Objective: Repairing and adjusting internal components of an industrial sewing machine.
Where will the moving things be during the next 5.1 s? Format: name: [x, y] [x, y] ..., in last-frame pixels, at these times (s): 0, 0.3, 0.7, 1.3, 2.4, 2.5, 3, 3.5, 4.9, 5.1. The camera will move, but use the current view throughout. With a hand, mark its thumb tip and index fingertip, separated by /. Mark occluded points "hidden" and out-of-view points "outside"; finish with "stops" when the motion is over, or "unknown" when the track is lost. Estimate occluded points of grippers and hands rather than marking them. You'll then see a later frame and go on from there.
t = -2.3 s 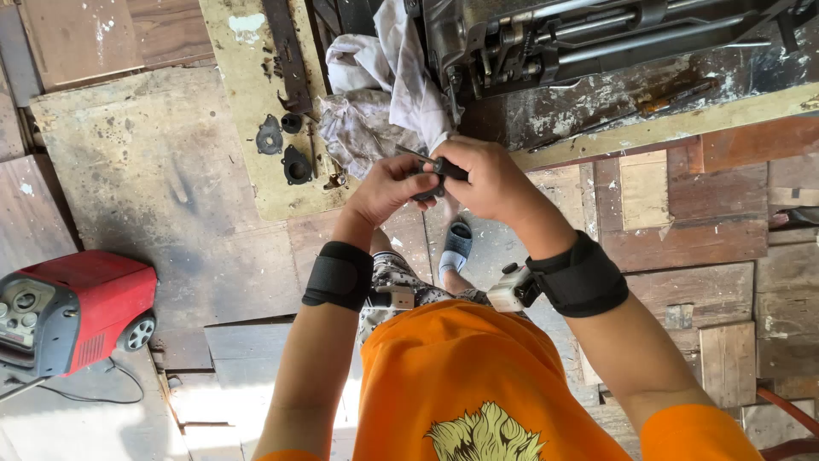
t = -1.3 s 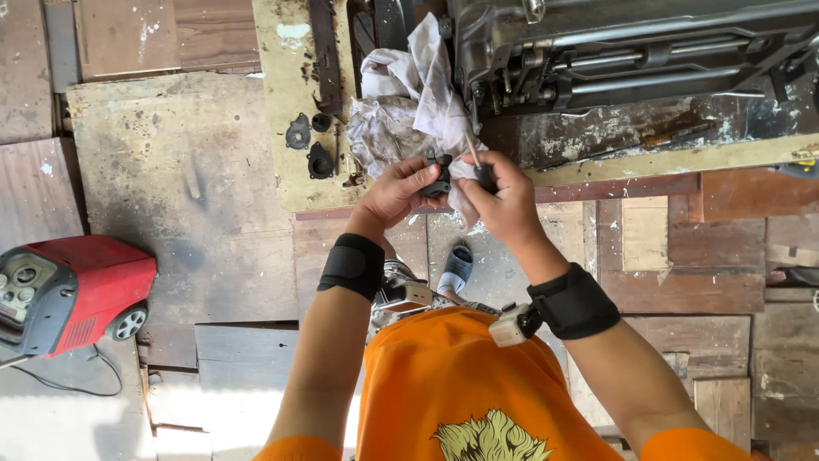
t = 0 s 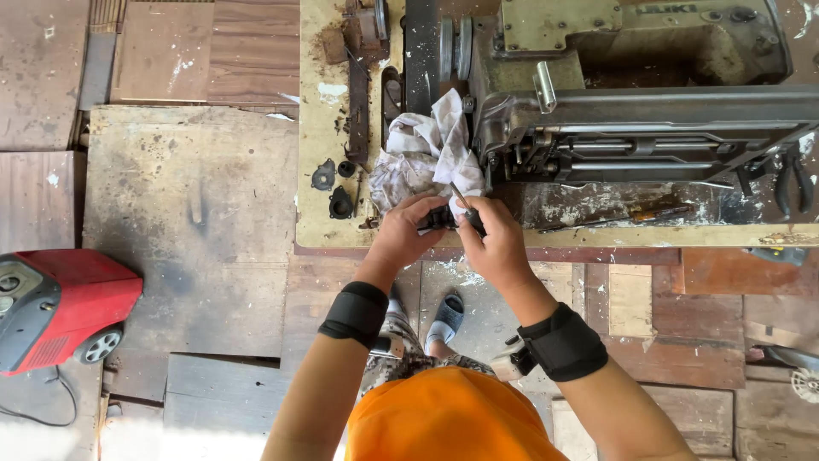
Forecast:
black-handled screwdriver: [471, 215] [465, 211] [470, 205] [473, 207] [472, 210] [474, 210] [466, 220] [462, 220] [453, 220] [497, 221]
left hand: [442, 231]/[443, 197] [439, 227]/[446, 191] [438, 218]/[448, 198] [440, 216]/[448, 194] [435, 222]/[444, 201] [436, 222]/[443, 200] [439, 230]/[436, 201] [439, 224]/[432, 213] [441, 242]/[442, 214] [428, 247]/[432, 218]
right hand: [461, 218]/[462, 200] [457, 213]/[458, 194] [458, 209]/[465, 194] [463, 207]/[467, 192] [459, 211]/[465, 203] [459, 211]/[467, 201] [459, 220]/[461, 208] [457, 222]/[455, 208] [443, 219]/[444, 208] [486, 211]/[489, 205]

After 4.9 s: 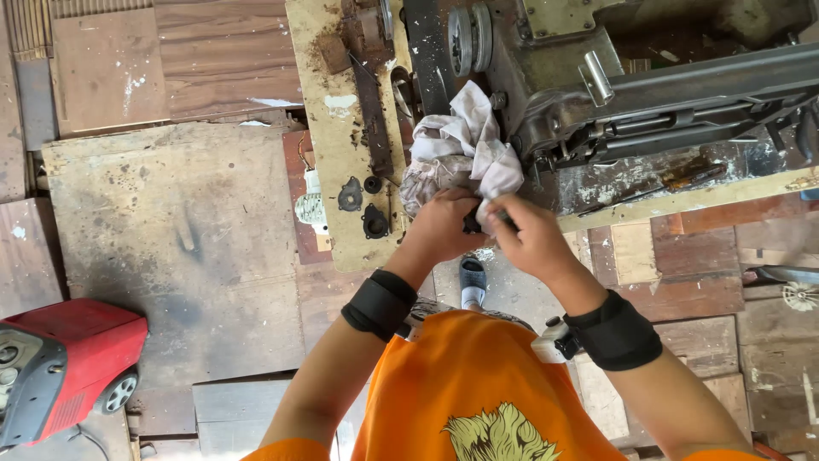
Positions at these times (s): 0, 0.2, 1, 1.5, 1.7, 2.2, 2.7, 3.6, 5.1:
black-handled screwdriver: [503, 216] [551, 211] [505, 207] [525, 206] [504, 211] [470, 186] [542, 237] [619, 185] [597, 177]
black metal pump housing: [472, 220] [470, 226] [324, 159] [327, 153] [325, 155] [330, 148] stops
left hand: [485, 237]/[480, 207] [474, 246]/[471, 213] [342, 164]/[321, 159] [350, 161]/[324, 162] [348, 161]/[320, 166] [400, 194]/[407, 175] [462, 201]/[450, 203] [611, 136]/[653, 43] [616, 140]/[637, 62]
right hand: [492, 217]/[490, 205] [537, 201]/[540, 195] [496, 207]/[497, 194] [514, 205]/[512, 199] [495, 207]/[498, 198] [463, 191]/[470, 176] [530, 242]/[548, 227] [610, 188]/[605, 204] [593, 187]/[588, 182]

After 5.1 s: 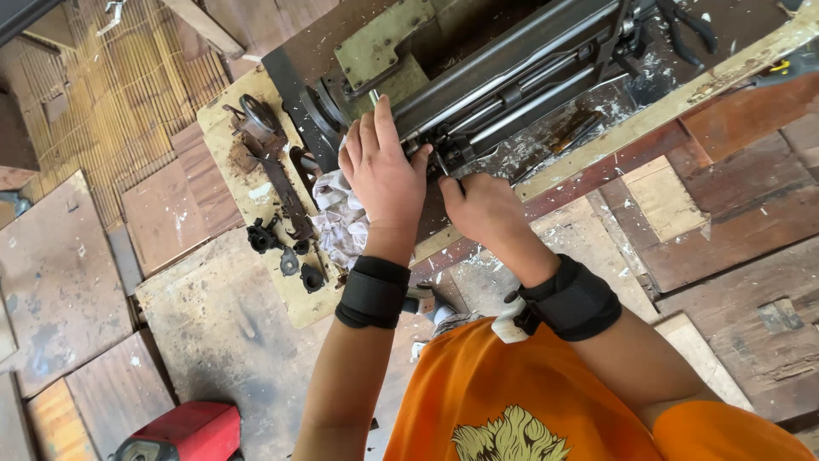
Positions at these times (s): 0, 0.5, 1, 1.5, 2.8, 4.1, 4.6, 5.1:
right hand: [448, 191]/[449, 187] [441, 182]/[459, 206] [445, 184]/[466, 194] [448, 179]/[462, 182] [447, 184]/[447, 190] [446, 185]/[446, 190] [459, 179]/[447, 188] [459, 178]/[449, 189]

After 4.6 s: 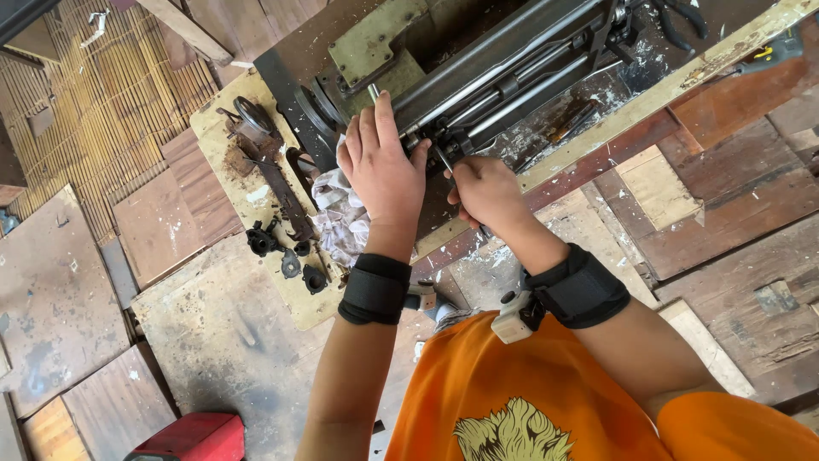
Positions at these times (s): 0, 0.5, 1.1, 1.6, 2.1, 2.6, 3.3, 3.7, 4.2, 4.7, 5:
right hand: [458, 168]/[447, 178] [458, 168]/[449, 179] [462, 165]/[450, 180] [460, 165]/[450, 181] [459, 170]/[450, 183] [454, 168]/[448, 180] [452, 173]/[448, 175] [460, 167]/[452, 179] [442, 178]/[450, 177] [453, 173]/[450, 176] [440, 181]/[451, 179]

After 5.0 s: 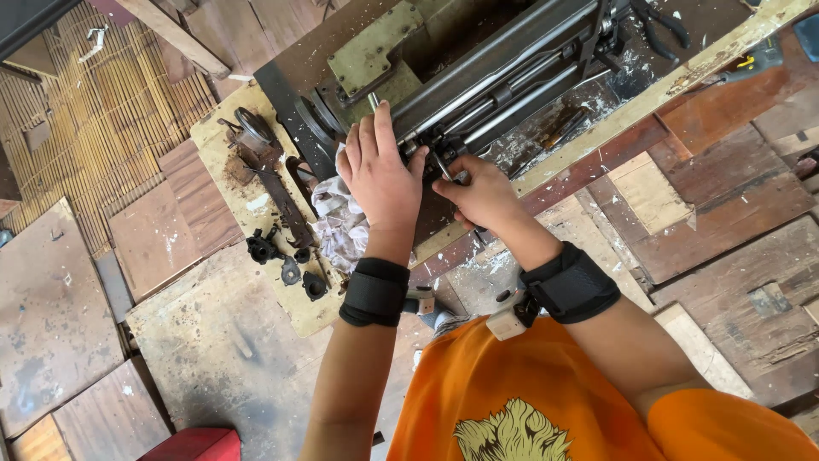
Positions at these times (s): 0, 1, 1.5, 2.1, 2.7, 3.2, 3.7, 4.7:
black-handled screwdriver: [450, 179] [449, 178] [450, 180] [452, 179] [452, 159] [449, 158] [456, 160] [446, 158]
left hand: [425, 151]/[380, 103] [425, 150]/[380, 104] [426, 151]/[380, 104] [424, 152]/[379, 104] [427, 152]/[381, 105] [433, 150]/[389, 105] [433, 156]/[410, 105] [427, 151]/[424, 154]
right hand: [436, 184]/[447, 182] [447, 178]/[446, 175] [455, 169]/[444, 169] [438, 183]/[445, 172] [430, 160]/[445, 154] [435, 155]/[449, 157] [441, 156]/[451, 157] [434, 161]/[444, 158]

